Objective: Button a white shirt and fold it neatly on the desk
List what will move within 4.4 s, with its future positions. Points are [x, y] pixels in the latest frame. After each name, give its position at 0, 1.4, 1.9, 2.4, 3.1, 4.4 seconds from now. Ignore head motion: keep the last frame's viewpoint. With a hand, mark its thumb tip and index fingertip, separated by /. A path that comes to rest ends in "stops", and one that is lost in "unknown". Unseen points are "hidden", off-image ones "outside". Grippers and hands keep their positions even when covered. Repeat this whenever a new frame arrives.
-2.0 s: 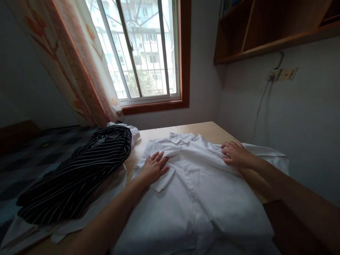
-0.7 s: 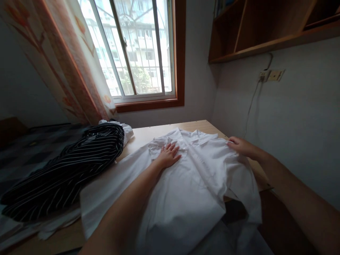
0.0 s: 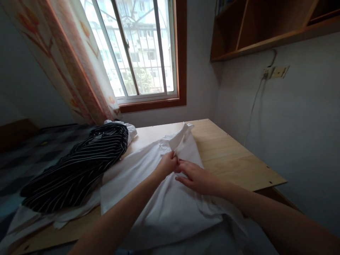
white button-up shirt: [170, 188] [164, 197] [221, 226] [241, 187] [186, 185] [186, 181]
left hand: [178, 157]/[178, 162] [147, 185]/[149, 183] [195, 201]/[200, 204] [168, 153]/[172, 158] [166, 143]/[166, 136] [170, 156]/[167, 149]
right hand: [178, 177]/[176, 176] [201, 158]/[202, 162] unknown

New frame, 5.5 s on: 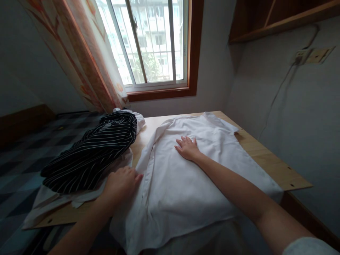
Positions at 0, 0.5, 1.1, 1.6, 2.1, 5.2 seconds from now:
left hand: [140, 174]/[133, 178] [134, 121]/[135, 126] [165, 141]/[168, 134] [153, 141]/[157, 136] [151, 144]/[154, 139] unknown
right hand: [175, 146]/[177, 140] [176, 145]/[177, 141] [197, 126]/[194, 133] [189, 136]/[192, 141] [190, 135]/[195, 141] [189, 144]/[187, 141]

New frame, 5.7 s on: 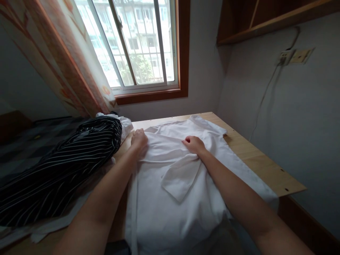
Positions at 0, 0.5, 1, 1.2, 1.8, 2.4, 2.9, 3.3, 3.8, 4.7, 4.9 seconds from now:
white button-up shirt: [183, 178] [185, 179] [186, 179] [188, 179] [187, 180] [187, 179] [188, 179] [184, 181] [185, 181] [190, 182] [188, 181]
right hand: [183, 141]/[185, 146] [184, 143]/[186, 146] [187, 141]/[190, 145] [187, 140]/[190, 145] [188, 140]/[191, 143] [189, 140]/[191, 141] [190, 139]/[191, 141] [186, 155]/[195, 158] [191, 162]/[194, 165] [231, 154]/[237, 160] [238, 161]/[237, 160]

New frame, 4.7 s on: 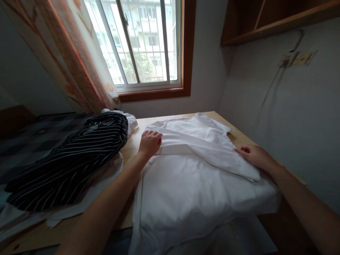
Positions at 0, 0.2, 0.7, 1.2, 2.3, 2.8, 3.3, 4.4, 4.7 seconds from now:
left hand: [161, 140]/[162, 139] [166, 155]/[169, 153] [159, 153]/[161, 155] [156, 155]/[158, 156] [153, 156]/[158, 150] [158, 156]/[163, 153] [152, 139]/[154, 142] [159, 130]/[154, 126] [156, 130]/[153, 125]
right hand: [234, 150]/[239, 156] [241, 157]/[240, 156] [249, 156]/[253, 151] [259, 151]/[260, 151] [264, 171]/[256, 167] [270, 172]/[262, 168] [245, 166]/[235, 162] [215, 169]/[208, 161] [212, 167]/[205, 159]

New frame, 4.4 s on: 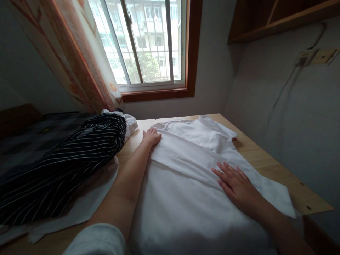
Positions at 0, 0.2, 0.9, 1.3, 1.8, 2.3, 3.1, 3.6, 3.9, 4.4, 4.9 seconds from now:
white button-up shirt: [197, 184] [195, 183] [189, 188] [189, 188] [189, 188] [189, 188] [189, 188] [189, 188] [186, 186] [186, 188] [190, 184]
left hand: [159, 133]/[155, 128] [157, 133]/[154, 127] [157, 156]/[157, 149] [158, 157]/[158, 148] unknown
right hand: [219, 181]/[211, 170] [216, 179]/[209, 168] [221, 180]/[216, 171] [170, 158]/[170, 150] [171, 156]/[173, 148] [190, 160]/[189, 151] [214, 173]/[211, 161] [220, 176]/[217, 163] [217, 176]/[213, 162] [214, 164]/[212, 158] [220, 132]/[222, 135]

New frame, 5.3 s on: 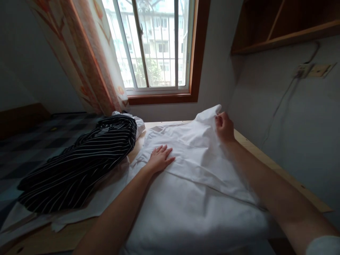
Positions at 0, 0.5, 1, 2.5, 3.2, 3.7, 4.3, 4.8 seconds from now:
white button-up shirt: [192, 184] [188, 188] [187, 187] [189, 191] [187, 188] [183, 190] [181, 187] [183, 188]
left hand: [175, 158]/[172, 149] [173, 154]/[174, 144] [176, 157]/[179, 151] [180, 162]/[173, 167] [178, 166]/[173, 166] [173, 163]/[169, 174] [184, 168]/[177, 174] [169, 162]/[165, 163]
right hand: [216, 120]/[214, 120] [191, 160]/[191, 163] [208, 145]/[209, 146] [193, 194]/[175, 193] [207, 149]/[200, 144] [212, 155]/[203, 147] [222, 145]/[219, 144] [224, 146]/[219, 141]

